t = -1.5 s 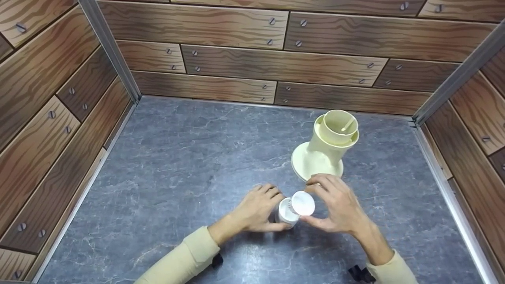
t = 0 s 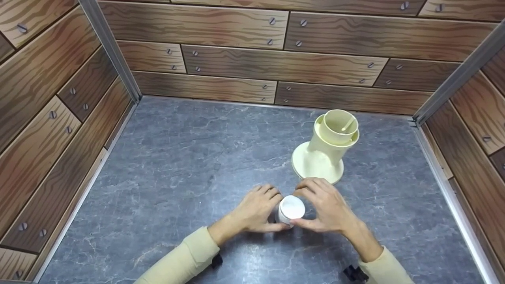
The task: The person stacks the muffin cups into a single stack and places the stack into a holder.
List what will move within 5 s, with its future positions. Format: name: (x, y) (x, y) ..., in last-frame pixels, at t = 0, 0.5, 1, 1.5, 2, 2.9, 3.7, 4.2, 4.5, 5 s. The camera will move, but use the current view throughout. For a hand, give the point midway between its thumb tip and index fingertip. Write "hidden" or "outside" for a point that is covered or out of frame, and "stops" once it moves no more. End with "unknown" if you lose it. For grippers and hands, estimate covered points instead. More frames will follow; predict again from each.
white muffin cup: (292, 208) (290, 209) (291, 210) (291, 209) (292, 209) (301, 196) (312, 178) (322, 166) (328, 157) (335, 140)
stack of white muffin cups: (286, 218) (286, 219) (285, 219) (285, 220) (286, 219) (293, 203) (304, 185) (314, 171) (319, 161) (326, 144)
left hand: (293, 215) (291, 216) (291, 217) (290, 218) (291, 217) (295, 203) (307, 185) (315, 173) (317, 164) (325, 148)

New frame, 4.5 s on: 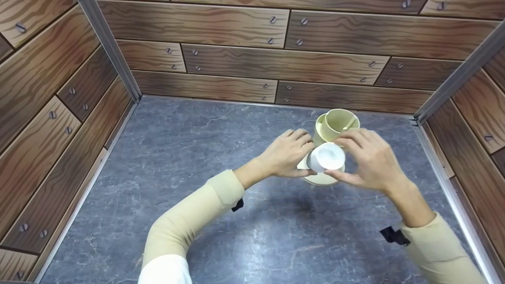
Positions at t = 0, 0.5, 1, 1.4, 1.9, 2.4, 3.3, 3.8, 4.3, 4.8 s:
white muffin cup: (330, 157) (337, 140) (346, 122) (349, 115) (352, 110) (353, 107) (351, 108) (349, 109) stops
stack of white muffin cups: (320, 161) (328, 144) (339, 128) (341, 122) (344, 118) (343, 117) (344, 120) stops
left hand: (319, 164) (327, 147) (336, 133) (339, 129) (341, 124) stops
right hand: (334, 159) (342, 143) (351, 125) (354, 119) (357, 115) (357, 113) (357, 114) (354, 115) stops

